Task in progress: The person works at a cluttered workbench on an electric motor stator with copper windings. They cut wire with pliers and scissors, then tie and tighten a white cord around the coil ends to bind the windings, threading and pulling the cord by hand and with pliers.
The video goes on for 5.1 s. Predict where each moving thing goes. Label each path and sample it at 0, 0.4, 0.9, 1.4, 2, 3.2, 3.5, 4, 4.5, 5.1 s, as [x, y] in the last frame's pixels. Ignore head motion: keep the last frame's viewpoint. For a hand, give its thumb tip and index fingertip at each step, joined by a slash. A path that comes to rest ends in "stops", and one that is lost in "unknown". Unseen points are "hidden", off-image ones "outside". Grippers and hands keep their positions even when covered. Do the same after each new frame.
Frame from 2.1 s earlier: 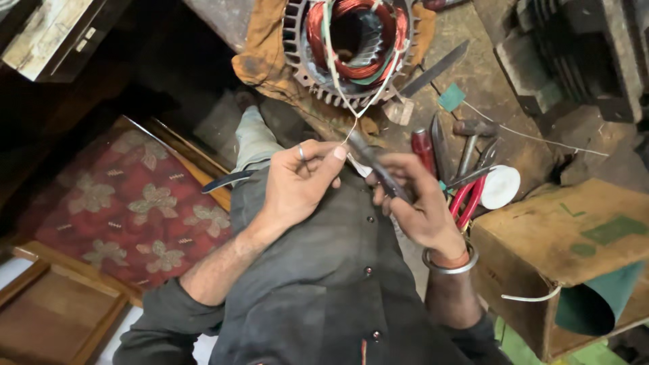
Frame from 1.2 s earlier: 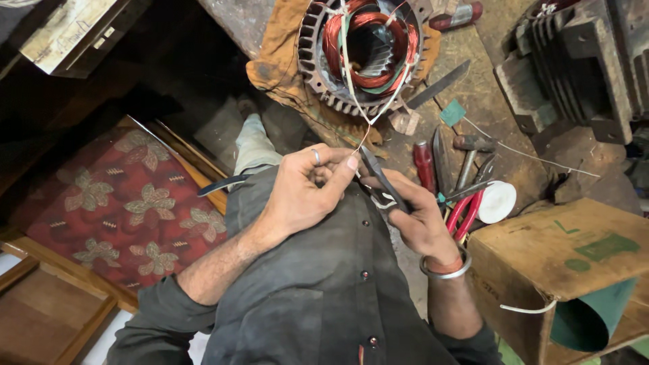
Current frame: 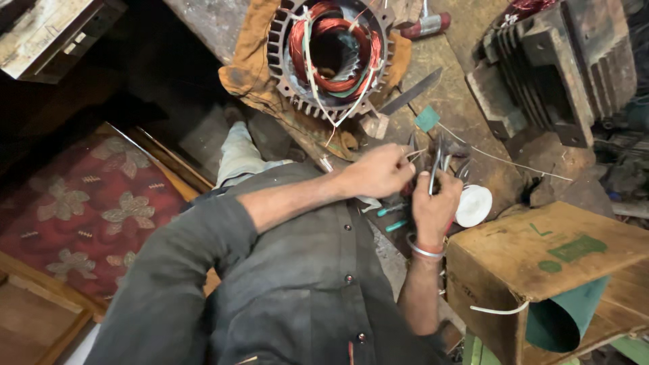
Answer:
dark metal cutting pliers: [438, 164] [430, 160] [420, 140] stops
white cord-like sleeved wire: [336, 125] [336, 125] [330, 122] [326, 127] [326, 135] [337, 134] [344, 130] [349, 128] [346, 130] [359, 122]
short thin wire offcut: [416, 153] [413, 170] hidden hidden hidden hidden hidden hidden hidden hidden
left hand: [425, 166]/[414, 154] [352, 193]/[356, 176] [302, 140]/[326, 129] [299, 144]/[322, 132] [316, 154]/[326, 138] [330, 147]/[334, 130] [335, 137]/[340, 123] [334, 145]/[348, 125] [343, 141]/[342, 121] [343, 127]/[349, 112]
right hand: [425, 171]/[437, 166] [418, 173]/[437, 164] [345, 149]/[342, 128] [345, 141]/[336, 123] [334, 152]/[332, 131] [346, 139]/[344, 130] [361, 134]/[356, 123] [363, 136]/[358, 126] [355, 141]/[349, 122] [375, 122]/[370, 113]

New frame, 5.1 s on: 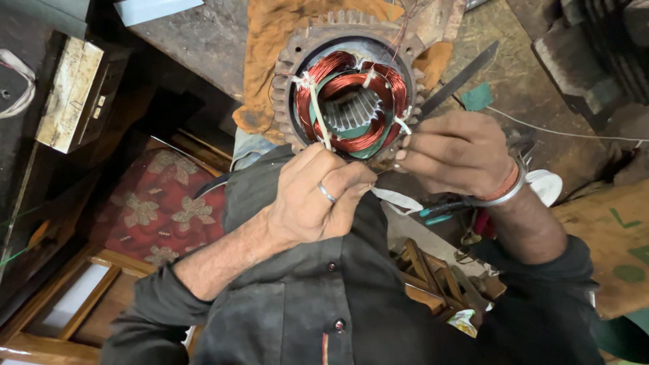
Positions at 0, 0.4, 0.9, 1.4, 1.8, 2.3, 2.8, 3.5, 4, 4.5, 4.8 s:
left hand: [364, 179]/[367, 173] [359, 197]/[371, 173] [368, 190]/[369, 177] [375, 190]/[370, 171] [370, 188]/[373, 169] [368, 194]/[373, 172] [373, 190]/[373, 173] [370, 190]/[369, 176] [366, 192]/[366, 180] [360, 203]/[364, 181] [359, 202]/[361, 185]
right hand: [406, 155]/[398, 152] [403, 163]/[395, 164] [398, 171]/[390, 167] [393, 171]/[395, 163] [391, 168]/[395, 163] [390, 168]/[393, 162] [395, 171]/[396, 163] [397, 176]/[393, 164] [386, 173]/[387, 162] [397, 161]/[398, 158] [393, 167]/[393, 164]

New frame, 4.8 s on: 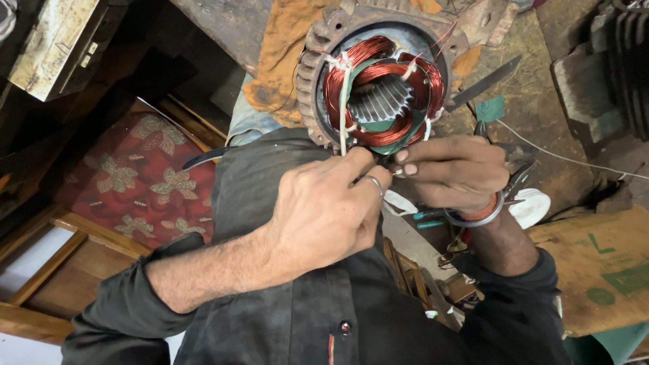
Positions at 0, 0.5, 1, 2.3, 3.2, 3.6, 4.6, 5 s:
white cord-like sleeved wire: [396, 172] [398, 174] [396, 176] [392, 184] [389, 186] [394, 187] [392, 191] [389, 197]
left hand: [372, 200]/[379, 183] [380, 193]/[387, 182] [379, 196]/[383, 174] [380, 197]/[377, 186] [376, 197]/[376, 187] [402, 225]/[391, 179] [386, 202]/[387, 190] [386, 212]/[382, 199]
right hand: [407, 168]/[410, 165] [409, 170]/[425, 148] [412, 176]/[434, 164] [412, 184]/[410, 173] [418, 186]/[411, 177] [409, 183]/[410, 176] [405, 194]/[404, 186] [403, 196]/[405, 184]

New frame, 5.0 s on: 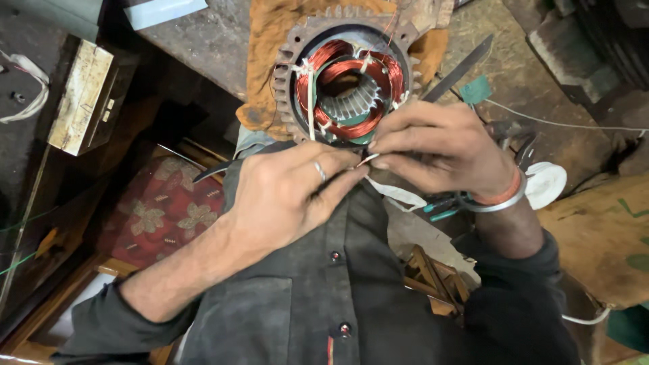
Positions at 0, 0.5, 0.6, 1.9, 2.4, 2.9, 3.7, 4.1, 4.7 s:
white cord-like sleeved wire: [366, 160] [371, 152] [372, 151] [370, 146] [366, 155] [363, 157] [374, 150] [376, 147] [360, 155]
left hand: [364, 172]/[356, 159] [343, 173]/[362, 144] [339, 174]/[360, 144] [341, 162]/[362, 139] [351, 168]/[357, 155] [348, 165]/[356, 154] [359, 164]/[366, 150] [369, 159]/[368, 144] [333, 180]/[358, 150]
right hand: [384, 160]/[381, 146] [382, 157]/[382, 145] [383, 157]/[381, 145] [378, 147]/[377, 142] [370, 156]/[377, 145] [364, 160]/[370, 148] [384, 144]/[388, 137] [379, 150]/[384, 138] [395, 141]/[401, 135]

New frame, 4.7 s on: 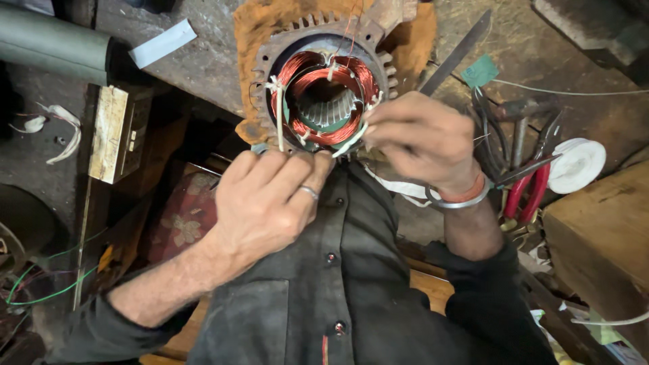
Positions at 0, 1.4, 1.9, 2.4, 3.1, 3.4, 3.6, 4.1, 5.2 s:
white cord-like sleeved wire: [337, 154] [344, 165] [331, 173] [333, 174] [342, 166] [341, 152] [340, 150] [343, 130] [335, 144]
left hand: [313, 182]/[331, 150] [320, 191]/[334, 165] [313, 188]/[315, 173] [313, 191]/[322, 172] [319, 183]/[313, 179] [316, 178]/[308, 165] [317, 176]/[309, 161] [315, 166]/[313, 154] [312, 182]/[307, 171]
right hand: [377, 134]/[377, 128] [363, 135]/[354, 149] [353, 153]/[346, 169] [347, 162]/[345, 177] [344, 167]/[336, 166] [345, 154]/[335, 151] [350, 147]/[339, 148] [367, 121]/[353, 127] [360, 127]/[356, 146]

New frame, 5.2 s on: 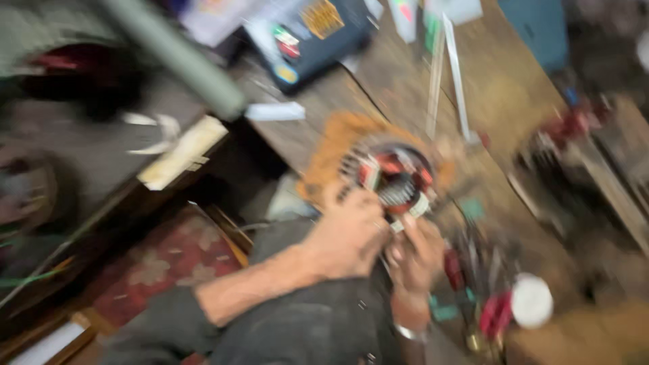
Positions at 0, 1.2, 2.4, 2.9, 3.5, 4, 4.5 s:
white cord-like sleeved wire: [400, 225] [384, 244] [397, 244] [386, 243] [384, 245] [384, 245] [379, 243]
left hand: [382, 245]/[382, 235] [374, 250]/[379, 243] [396, 251]/[398, 240] [387, 251]/[388, 238] [370, 249]/[377, 242] [375, 251]/[379, 237] [354, 239]/[369, 231]
right hand: [413, 221]/[406, 233] [394, 241]/[386, 245] [414, 232]/[400, 233] [412, 229]/[399, 230] [402, 241]/[395, 248] [399, 238]/[390, 247] [401, 242]/[393, 237]

